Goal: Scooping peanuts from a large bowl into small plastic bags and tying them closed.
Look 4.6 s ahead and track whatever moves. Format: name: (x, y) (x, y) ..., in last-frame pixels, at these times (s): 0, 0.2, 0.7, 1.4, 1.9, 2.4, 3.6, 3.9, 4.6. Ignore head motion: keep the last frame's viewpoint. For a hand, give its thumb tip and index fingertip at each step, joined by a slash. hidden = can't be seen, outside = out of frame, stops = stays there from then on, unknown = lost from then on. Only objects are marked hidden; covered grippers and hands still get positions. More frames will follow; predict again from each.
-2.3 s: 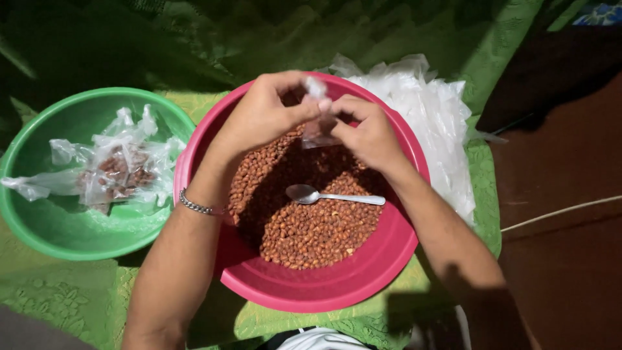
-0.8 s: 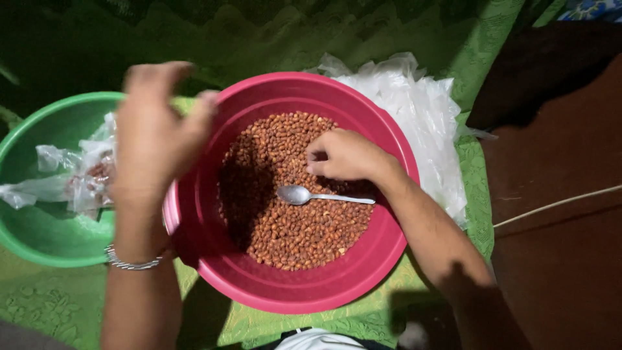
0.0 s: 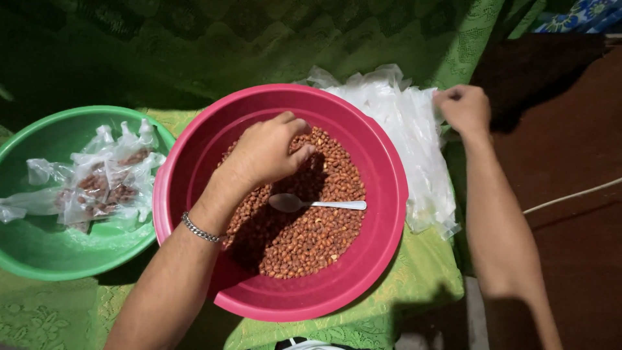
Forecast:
small clear plastic bag: hidden (425, 110) (398, 67) (341, 133) (307, 112) (300, 110) (279, 96) (282, 99) (290, 116)
metal spoon: (313, 204) (313, 204) (313, 204) (313, 204) (313, 204) (313, 204) (291, 167) (285, 188) (293, 195)
left hand: (309, 150)/(307, 135) (310, 152)/(309, 139) (318, 129)/(320, 119) (314, 128)/(312, 121) (295, 114)/(296, 120) (292, 102)/(294, 103) (269, 85)/(272, 80) (275, 89)/(279, 87) (287, 104)/(287, 100)
right hand: (434, 98)/(437, 99) (430, 101)/(428, 101) (418, 41)/(422, 45) (336, 149)/(328, 140) (305, 103)/(303, 103) (298, 120)/(306, 128) (298, 168)/(303, 167) (295, 184)/(295, 187) (302, 192)/(302, 194)

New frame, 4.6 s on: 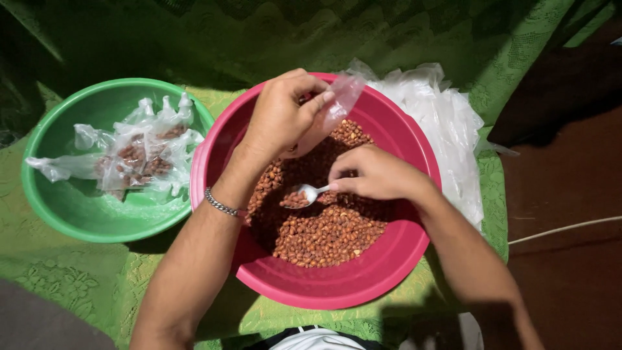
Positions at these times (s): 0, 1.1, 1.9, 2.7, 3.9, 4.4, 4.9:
small clear plastic bag: (330, 109) (354, 169) (352, 169) (350, 159) (344, 149) (340, 112) (322, 99)
metal spoon: (323, 190) (431, 166) (410, 173) (411, 162) (388, 133) (432, 83) (391, 152)
left hand: (329, 96)/(330, 92) (356, 158)/(346, 168) (355, 156)/(349, 162) (359, 151)/(348, 152) (348, 131)/(347, 132) (343, 93)/(340, 98) (314, 62)/(315, 63)
right hand: (333, 188)/(332, 189) (447, 169)/(444, 172) (423, 175)/(417, 172) (423, 164)/(417, 164) (416, 140)/(422, 142) (460, 98)/(465, 90) (406, 153)/(401, 152)

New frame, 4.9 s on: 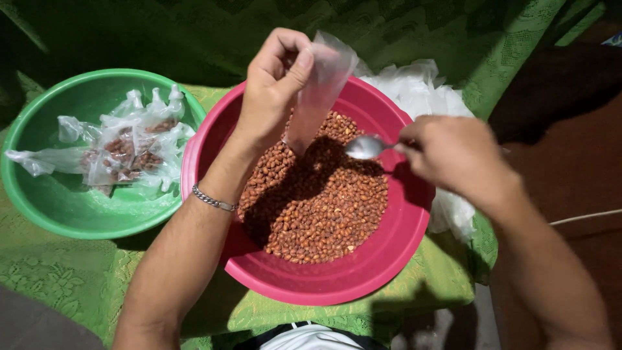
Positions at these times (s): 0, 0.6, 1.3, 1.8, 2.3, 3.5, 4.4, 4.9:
small clear plastic bag: (319, 92) (335, 97) (345, 147) (346, 157) (341, 136) (328, 107) (314, 118) (323, 103)
metal spoon: (388, 147) (325, 195) (425, 164) (423, 158) (400, 129) (333, 188) stops
left hand: (312, 54)/(312, 55) (330, 77)/(328, 80) (348, 131)/(346, 135) (350, 139)/(351, 143) (352, 114)/(349, 118) (329, 70)/(325, 73) (331, 90)/(327, 117) (317, 108)/(301, 122)
right hand: (402, 149)/(397, 147) (329, 195)/(338, 194) (443, 170)/(442, 166) (439, 161)/(438, 160) (418, 158)/(438, 149) (324, 146)/(317, 129) (350, 77)/(339, 83) (337, 108)/(340, 62)

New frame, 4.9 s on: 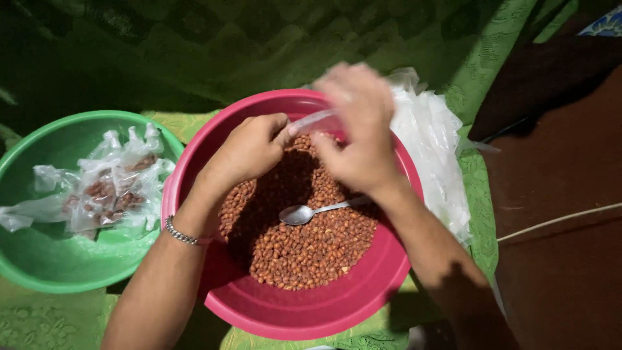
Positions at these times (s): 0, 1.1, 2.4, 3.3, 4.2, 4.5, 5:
small clear plastic bag: (303, 123) (305, 143) (294, 147) (301, 130) (320, 160) (315, 161) (307, 148)
left hand: (297, 130)/(283, 144) (304, 135)/(320, 108) (303, 137)/(303, 138) (305, 128)/(303, 123) (318, 136)/(323, 119) (315, 129)/(318, 123) (290, 106)/(289, 99)
right hand: (317, 130)/(314, 85) (311, 119)/(303, 125) (308, 142)/(301, 137) (314, 130)/(308, 123) (326, 133)/(325, 136) (322, 135)/(323, 139) (299, 152)/(301, 150)

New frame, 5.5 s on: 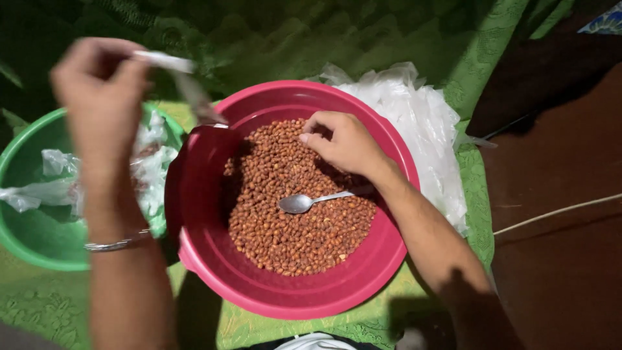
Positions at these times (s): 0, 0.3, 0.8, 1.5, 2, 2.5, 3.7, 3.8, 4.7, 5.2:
small clear plastic bag: (192, 89) (75, 126) (70, 142) stops
small clear plastic bag: hidden hidden (471, 145) (471, 145) (473, 145) (473, 145) (273, 130) (273, 126) (271, 144) (274, 91)
metal spoon: (322, 198) (322, 198) (322, 198) (322, 198) (322, 198) (322, 198) (322, 198) (322, 198) (310, 191) (293, 201)
left hand: (144, 56)/(140, 51) (45, 113)/(39, 111) (202, 140)/(202, 98) (317, 139)/(316, 126) (315, 136)/(316, 123) (318, 140)/(316, 122) (315, 96)/(305, 89) (315, 93)/(300, 87) (287, 115)/(291, 88) (284, 82)/(283, 79)
right hand: (303, 137)/(304, 137) (297, 140)/(298, 140) (300, 146)/(301, 149) (408, 85)/(409, 79) (467, 114)/(468, 111) (489, 150)/(490, 146) (318, 91)/(317, 81) (321, 88)/(320, 64) (326, 182)/(325, 193) (305, 197)/(305, 196)

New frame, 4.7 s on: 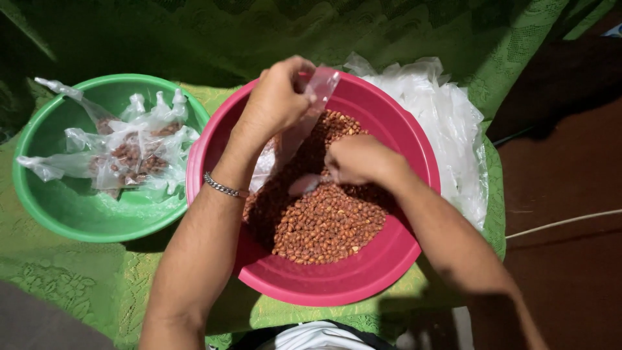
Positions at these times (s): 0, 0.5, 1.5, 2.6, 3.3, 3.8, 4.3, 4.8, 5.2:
small clear plastic bag: (296, 126) (307, 71) (334, 133) (337, 158) (345, 153) (338, 132) (321, 130) (338, 93) (341, 95)
metal spoon: (326, 179) (310, 187) (404, 150) (408, 155) (399, 135) (395, 118) (407, 110) (336, 178) (344, 178)
left hand: (311, 101)/(316, 73) (311, 65)/(310, 63) (346, 141)/(324, 139) (341, 152)/(340, 152) (364, 136)/(353, 147) (364, 115)/(359, 121) (346, 78)/(341, 87) (340, 50)/(334, 59) (341, 55)/(340, 59)
right hand: (342, 172)/(340, 182) (321, 185)/(322, 184) (416, 153)/(413, 156) (420, 156)/(421, 161) (418, 132)/(418, 135) (429, 126)/(425, 127) (427, 109)/(431, 106) (346, 169)/(342, 170) (329, 110)/(321, 114)

